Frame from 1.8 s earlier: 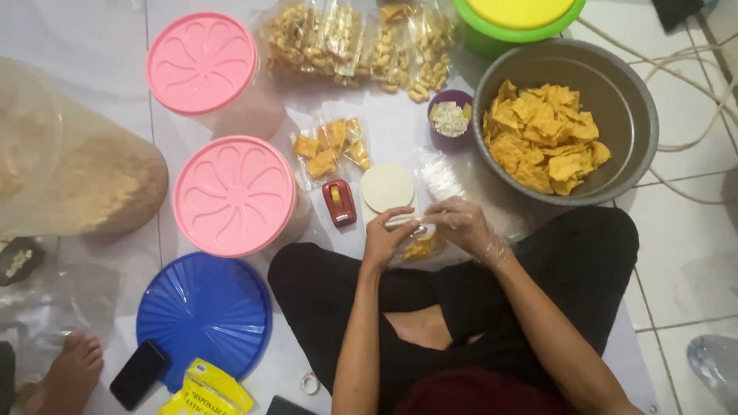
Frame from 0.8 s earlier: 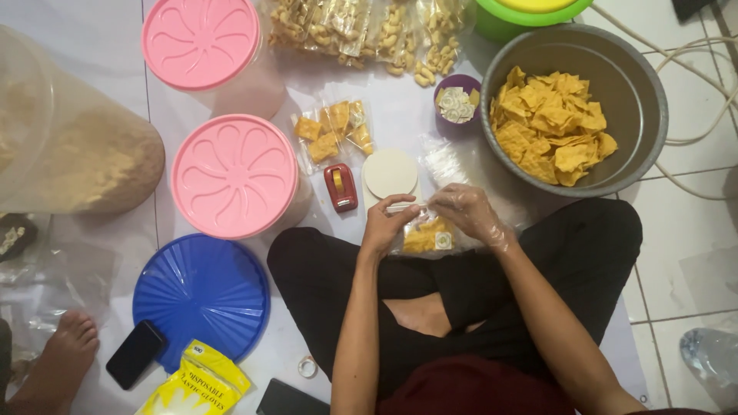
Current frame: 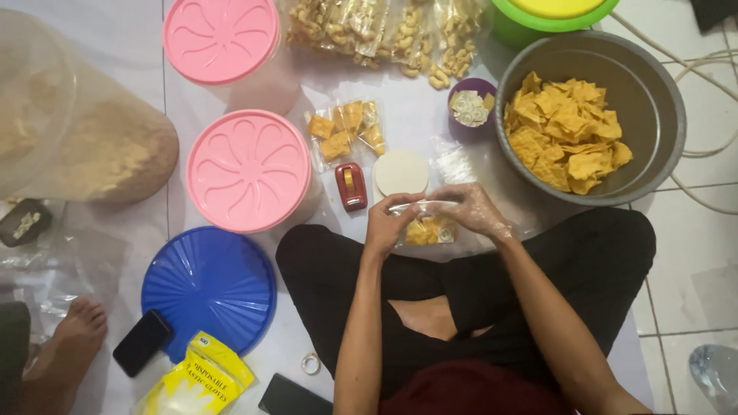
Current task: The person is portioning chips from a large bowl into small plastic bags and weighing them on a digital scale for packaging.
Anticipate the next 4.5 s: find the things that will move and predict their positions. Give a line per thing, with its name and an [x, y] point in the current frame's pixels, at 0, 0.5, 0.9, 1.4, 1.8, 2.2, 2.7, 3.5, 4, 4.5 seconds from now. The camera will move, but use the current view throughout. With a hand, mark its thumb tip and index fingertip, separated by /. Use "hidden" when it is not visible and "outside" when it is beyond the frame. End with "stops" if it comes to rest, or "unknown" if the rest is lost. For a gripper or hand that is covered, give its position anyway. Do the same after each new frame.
small clear bag of chips with label: [428, 227] [389, 233] [386, 228] [387, 218] [384, 219] [386, 216] [381, 217] [383, 211] [370, 202] [362, 198]
left hand: [423, 210]/[417, 197] [339, 199]/[340, 200] [341, 198]/[343, 201] [344, 201]/[344, 201] [344, 200]/[343, 198] [345, 206]/[346, 205] [349, 212]/[353, 213] [344, 214]/[350, 216] [346, 213]/[352, 213] [350, 205]/[353, 206]
right hand: [430, 212]/[429, 199] [380, 220]/[362, 203] [377, 222]/[358, 198] [377, 207]/[356, 193] [367, 199]/[357, 190] [362, 187]/[359, 186] [366, 203]/[359, 201] [370, 196]/[350, 191] [346, 181]/[345, 180] [334, 184]/[338, 180]

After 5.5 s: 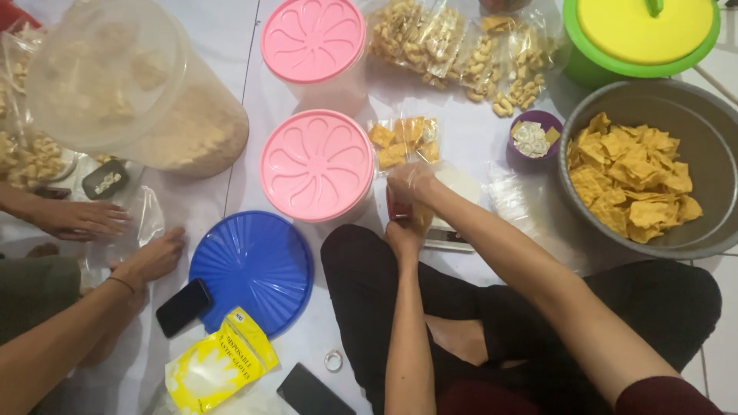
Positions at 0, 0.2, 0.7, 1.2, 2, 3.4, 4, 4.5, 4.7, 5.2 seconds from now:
small clear bag of chips with label: [422, 212] [433, 210] [492, 234] [492, 271] [483, 282] [474, 240] [477, 244] [471, 246] [475, 257] [478, 281]
left hand: [417, 216]/[411, 221] [423, 209]/[423, 212] [421, 242]/[419, 240] [474, 246]/[476, 242] [472, 254]/[476, 253] [484, 244]/[479, 233] [482, 243]/[469, 235] [481, 250]/[447, 233] [487, 260]/[458, 229] [483, 269]/[474, 253]
right hand: [400, 194]/[403, 192] [415, 204]/[401, 193] [494, 227]/[492, 214] [489, 251]/[483, 235] [486, 264]/[480, 255] [489, 236]/[491, 223] [487, 243]/[489, 229] [482, 244]/[482, 233] [482, 253]/[481, 240] [480, 266]/[478, 257]

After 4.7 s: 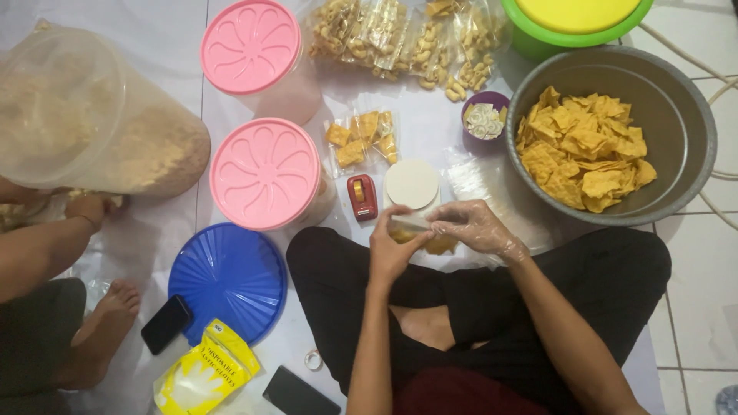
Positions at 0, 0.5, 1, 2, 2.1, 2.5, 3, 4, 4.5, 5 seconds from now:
small clear bag of chips with label: [423, 236] [431, 259] [437, 260] [435, 228] [435, 226] [422, 205] [412, 124] [416, 129] stops
left hand: [436, 237]/[408, 211] [436, 247]/[428, 232] [426, 234]/[430, 225] [410, 223]/[415, 211] [409, 223]/[416, 210] [395, 214]/[386, 183] [375, 203]/[375, 194] [373, 200]/[373, 191] [407, 211]/[407, 200] [476, 241]/[476, 234]
right hand: [431, 231]/[430, 218] [434, 244]/[430, 236] [437, 242]/[434, 232] [457, 196]/[446, 196] [450, 198]/[443, 196] [439, 181]/[440, 171] [419, 132]/[410, 123] [452, 139]/[438, 124] [496, 218]/[520, 190] [509, 208]/[512, 205]

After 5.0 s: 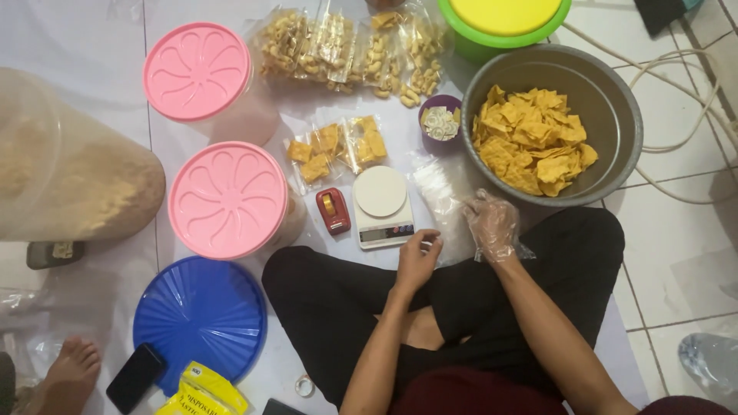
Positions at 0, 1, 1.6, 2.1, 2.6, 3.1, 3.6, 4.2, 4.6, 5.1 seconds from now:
small clear plastic bag: [457, 217] [421, 219] [417, 217] [443, 222] [443, 233] [442, 237] [439, 239] [459, 246] [460, 233] [467, 229]
left hand: [440, 242]/[439, 235] [389, 217]/[396, 213] [391, 214]/[389, 218] [444, 229]/[451, 228] [451, 244]/[449, 230] [428, 238]/[431, 233] [425, 237]/[423, 226] [447, 252]/[453, 236] [457, 258]/[463, 244] [460, 266]/[470, 252]
right hand: [466, 207]/[468, 203] [437, 215]/[441, 206] [442, 206]/[436, 203] [450, 222]/[455, 212] [450, 233]/[456, 212] [456, 234]/[453, 221] [458, 240]/[446, 223] [461, 236]/[459, 196] [466, 211]/[477, 173] [467, 202]/[468, 171]

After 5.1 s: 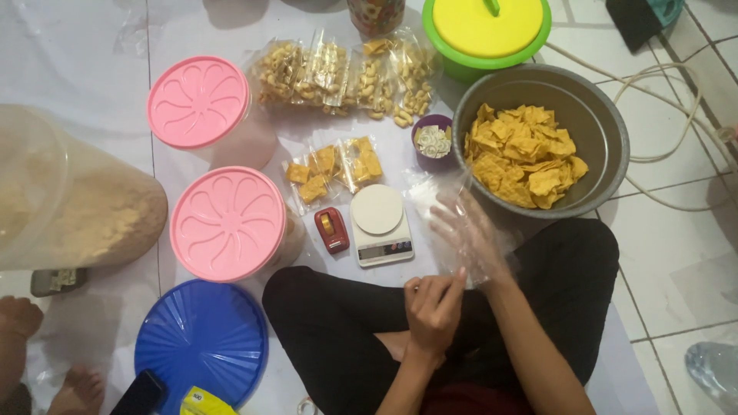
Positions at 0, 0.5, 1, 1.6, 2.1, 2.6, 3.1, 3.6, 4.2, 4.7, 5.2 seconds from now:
small clear plastic bag: [461, 244] [419, 252] [389, 255] [381, 250] [382, 248] [382, 251] [380, 258] [376, 266] [387, 265] stops
yellow triangular chip: hidden hidden hidden hidden hidden [545, 184] [438, 274] [366, 268] [374, 270] [371, 267] [367, 258]
left hand: [455, 281]/[464, 267] [422, 278]/[394, 236] [367, 263]/[365, 231] [342, 259]/[347, 234] [342, 259]/[354, 233] [335, 258]/[355, 234] [330, 264]/[353, 236] [343, 263]/[368, 228] [354, 256]/[373, 230] [353, 256]/[374, 229] [340, 260]/[362, 236]
right hand: [460, 218]/[460, 188] [389, 266]/[397, 215] [388, 268]/[392, 226] [446, 248]/[440, 229] [516, 202]/[517, 187] [538, 183]/[544, 166] [448, 271]/[447, 259] [382, 279]/[373, 258] [392, 273]/[378, 260] [391, 276]/[381, 261] [469, 233]/[468, 226]

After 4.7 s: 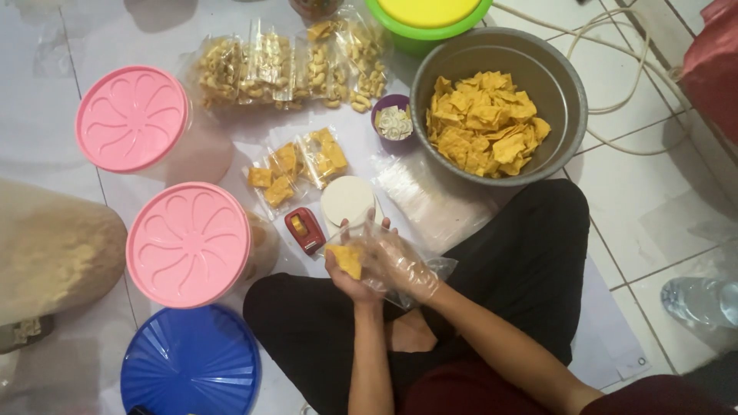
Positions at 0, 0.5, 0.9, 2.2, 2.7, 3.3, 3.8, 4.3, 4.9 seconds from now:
yellow triangular chip: [345, 259] [341, 250] [340, 251] [340, 248] [337, 244] [349, 236] [347, 233] [349, 236] [357, 226]
yellow chip: hidden hidden hidden [390, 261] [339, 267] [332, 253] [333, 250] [334, 251] [338, 243]
left hand: [325, 251]/[343, 219] [313, 257]/[332, 228] [312, 259]/[332, 232] [312, 257]/[333, 229] [305, 263]/[330, 225] [320, 254]/[344, 217] [319, 256]/[332, 220] [318, 256]/[337, 221] [322, 255]/[338, 219]
right hand: [366, 265]/[353, 251] [436, 210]/[435, 203] [489, 143]/[489, 136] [410, 262]/[402, 254] [345, 276]/[344, 261] [349, 265]/[346, 251] [358, 265]/[347, 245] [353, 257]/[347, 230] [347, 267]/[346, 234]

